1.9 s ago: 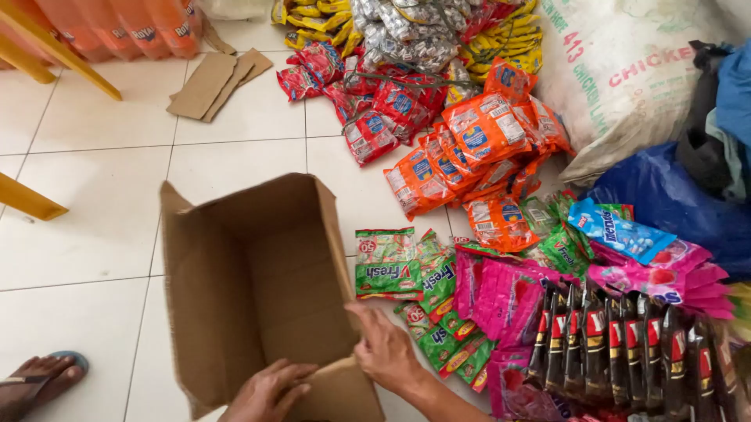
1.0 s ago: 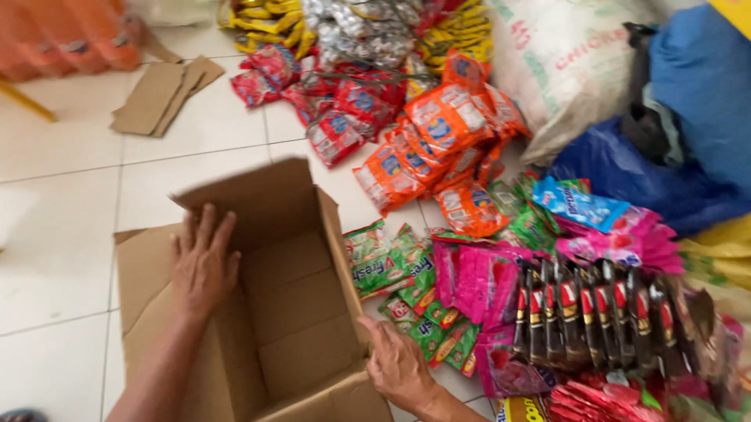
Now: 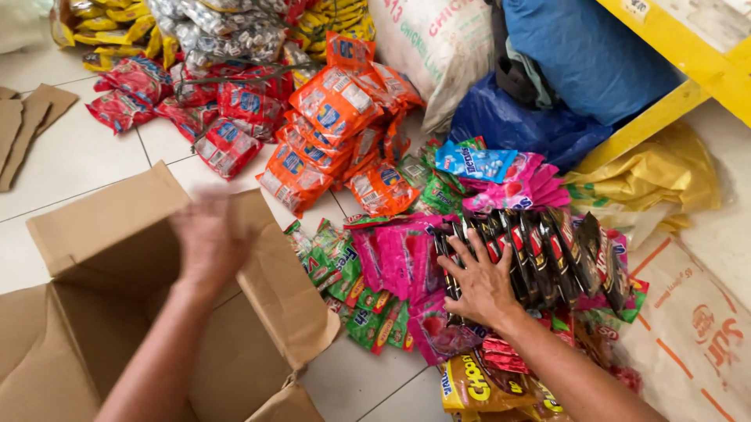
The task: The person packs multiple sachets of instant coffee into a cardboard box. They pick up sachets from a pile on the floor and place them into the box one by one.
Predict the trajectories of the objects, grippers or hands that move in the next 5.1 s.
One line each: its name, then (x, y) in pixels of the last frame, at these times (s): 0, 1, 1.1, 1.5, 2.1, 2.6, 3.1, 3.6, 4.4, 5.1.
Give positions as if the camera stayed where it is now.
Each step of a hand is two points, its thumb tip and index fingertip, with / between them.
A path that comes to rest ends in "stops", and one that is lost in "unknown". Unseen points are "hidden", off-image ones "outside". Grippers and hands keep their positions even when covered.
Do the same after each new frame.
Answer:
open cardboard box: (164, 316) (172, 341) (172, 341) (172, 341) (172, 341) (172, 341) (172, 341) (172, 341) (172, 341) (186, 330)
black Kopiko cappuccino packet: (444, 260) (433, 270) (432, 271) (434, 278) (403, 298) (307, 318) (348, 295) (265, 316) (158, 303) (186, 293)
black Kopiko cappuccino packet: (459, 256) (440, 272) (440, 272) (443, 277) (369, 271) (335, 300) (303, 326) (351, 358) stops
left hand: (249, 227)/(237, 189) (459, 281)/(427, 268) (457, 280)/(424, 268) (458, 286)/(440, 273) (387, 290)/(365, 275) (280, 328)/(278, 303) (272, 344)/(259, 326) (256, 348)/(245, 312) (207, 312)/(198, 318) (199, 319)/(193, 295)
right hand: (447, 304)/(440, 258) (531, 255)/(563, 230) (534, 256)/(564, 230) (489, 268)/(498, 245) (435, 302)/(443, 272) (347, 320)/(334, 302) (373, 290)/(366, 284) (320, 321)/(312, 304) (188, 265)/(170, 259) (218, 310)/(221, 282)

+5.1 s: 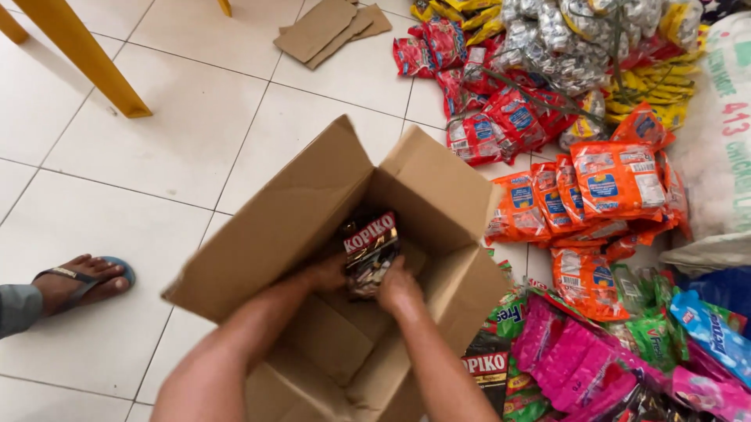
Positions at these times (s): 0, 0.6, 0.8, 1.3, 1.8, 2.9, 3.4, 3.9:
open cardboard box: (358, 287) (335, 283) (343, 288) (347, 292) (358, 305) (352, 303) stops
black Kopiko cappuccino packet: (371, 252) (361, 250) (374, 258) (391, 296) (411, 304) (435, 327) stops
black Kopiko cappuccino packet: (485, 375) (485, 375) (485, 375) (485, 375) (485, 375) (485, 375) outside (529, 408)
left hand: (358, 276)/(366, 252) (366, 285)/(361, 269) (376, 286)/(364, 263) (380, 313)/(381, 295) (387, 328)/(389, 317) (456, 343)/(454, 325) outside/(531, 397) outside
right hand: (384, 287)/(400, 264) (393, 260)/(393, 250) (386, 278)/(387, 270) (389, 347)/(395, 345) (391, 357)/(402, 348) (516, 373)/(490, 362) (514, 419)/(508, 402) (498, 414)/(506, 397)

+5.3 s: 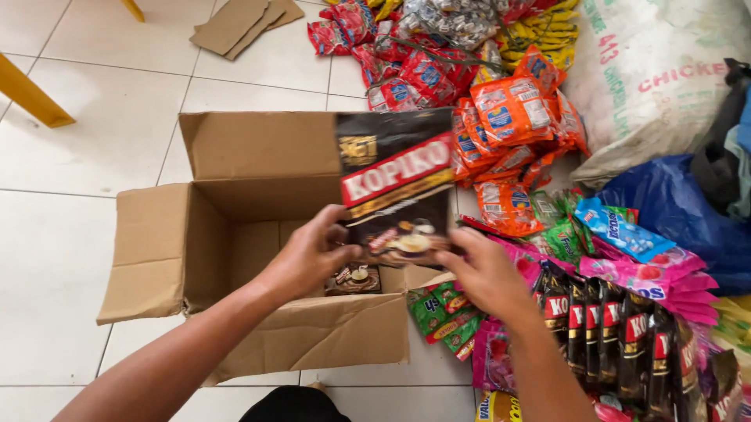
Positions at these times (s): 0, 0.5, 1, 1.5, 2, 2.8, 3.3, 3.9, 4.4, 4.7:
black Kopiko cappuccino packet: (397, 188) (332, 219) (339, 233) (341, 251) (338, 254) (375, 256) stops
black Kopiko cappuccino packet: (536, 305) (536, 305) (536, 305) (536, 305) (536, 305) (536, 305) (536, 305) (540, 309) (521, 324) (501, 310)
left hand: (360, 250)/(357, 219) (320, 266)/(313, 251) (327, 269)/(324, 273) (332, 279)/(322, 272) (333, 284)/(323, 271) (329, 256)/(323, 255) (492, 282)/(496, 274) (535, 350)/(530, 336) (513, 340)/(509, 335) (477, 341)/(471, 324)
right hand: (437, 256)/(441, 242) (375, 245)/(377, 248) (366, 272)/(369, 269) (358, 288)/(362, 283) (342, 292)/(349, 285) (360, 269)/(356, 250) (500, 359)/(489, 352) (546, 370)/(526, 365) (540, 381)/(525, 375) (517, 374)/(508, 362)

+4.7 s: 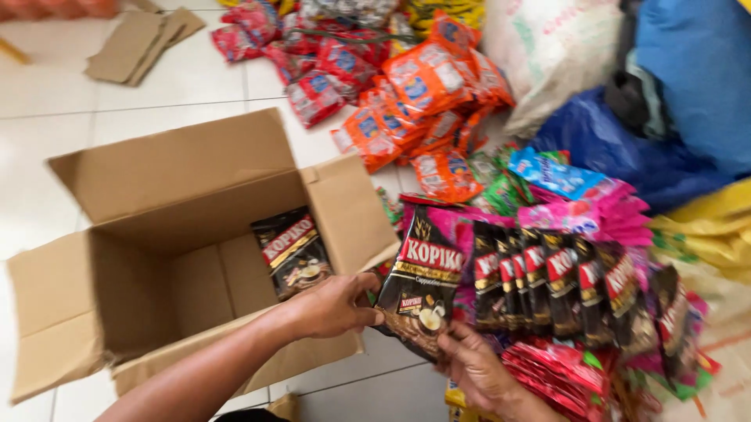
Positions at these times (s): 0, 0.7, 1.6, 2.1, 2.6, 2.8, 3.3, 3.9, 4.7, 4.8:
black Kopiko cappuccino packet: (420, 281) (248, 228) (283, 245) (286, 249) stops
black Kopiko cappuccino packet: (487, 277) (487, 277) (487, 277) (487, 277) (487, 277) (487, 277) (487, 277) (487, 277) (472, 278) (466, 283)
left hand: (380, 318)/(378, 303) (238, 287)/(233, 286) (273, 297)/(268, 294) (271, 296)/(264, 294) (275, 297)/(268, 296) (274, 303)/(271, 298) (270, 272)/(257, 270) (451, 310)/(446, 299) (464, 315)/(454, 311) (453, 314)/(444, 310)
right hand: (443, 338)/(434, 329) (292, 247)/(301, 244) (305, 259)/(309, 262) (307, 275)/(320, 246) (300, 275)/(311, 257) (293, 274)/(298, 275) (269, 264)/(271, 254) (478, 331)/(464, 334) (486, 338)/(477, 335) (481, 340)/(472, 332)

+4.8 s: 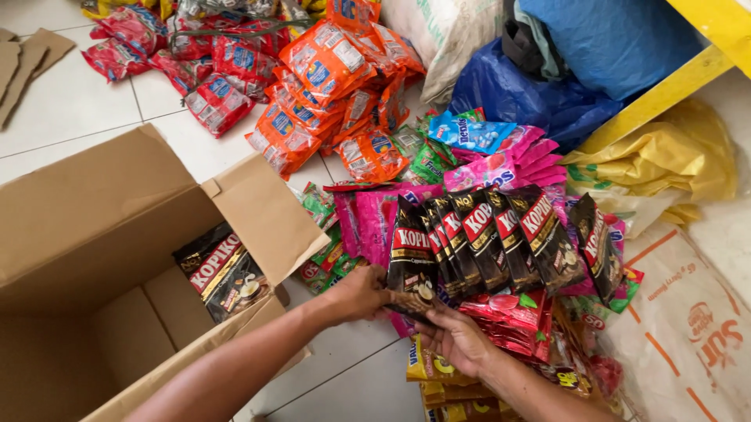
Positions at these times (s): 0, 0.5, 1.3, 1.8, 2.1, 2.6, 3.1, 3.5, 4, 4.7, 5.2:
black Kopiko cappuccino packet: (412, 260) (377, 274) (163, 266) (207, 273) (213, 271) stops
black Kopiko coffee packet: (440, 249) (440, 249) (440, 249) (440, 249) (440, 249) (440, 249) (440, 249) (440, 249) (440, 249) (422, 247) (413, 266)
left hand: (398, 295)/(390, 293) (343, 308)/(338, 298) (158, 330)/(152, 324) (196, 328)/(193, 331) (208, 323)/(195, 315) (214, 319)/(198, 315) (219, 287)/(204, 294) (326, 279)/(320, 275) (423, 313)/(419, 315) (440, 287)/(437, 296) (388, 284)/(389, 287)
right hand: (433, 313)/(425, 306) (398, 325)/(388, 323) (210, 286)/(225, 274) (240, 278)/(246, 270) (247, 291)/(251, 276) (238, 299)/(242, 291) (234, 319)/(227, 302) (364, 342)/(361, 326) (419, 336)/(410, 334) (457, 307)/(432, 316) (436, 308)/(431, 303)

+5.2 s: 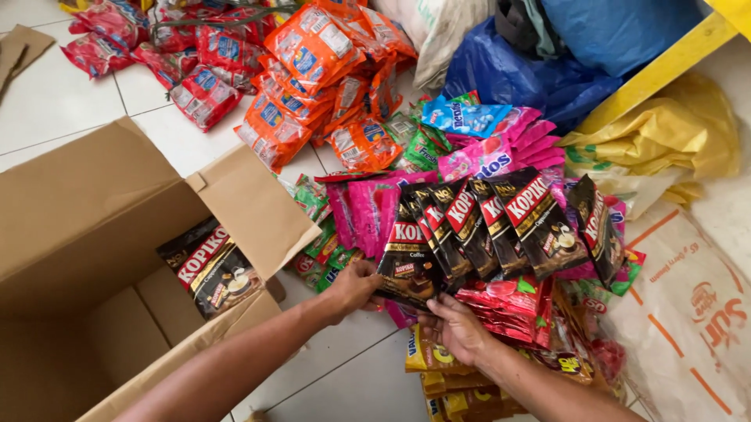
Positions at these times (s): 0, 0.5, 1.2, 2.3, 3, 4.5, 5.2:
black Kopiko coffee packet: (408, 258) (391, 275) (342, 275) (184, 269) (193, 269) (203, 266) (203, 266)
left hand: (383, 277)/(384, 281) (367, 296)/(367, 289) (292, 340)/(304, 305) (173, 320)/(168, 310) (197, 311)/(200, 304) (294, 294)/(301, 280) (443, 276)/(436, 276)
right hand: (433, 300)/(428, 295) (405, 308)/(390, 304) (366, 316)/(360, 294) (219, 272)/(223, 253) (212, 294)/(218, 265) (360, 314)/(353, 314) (434, 300)/(424, 296)

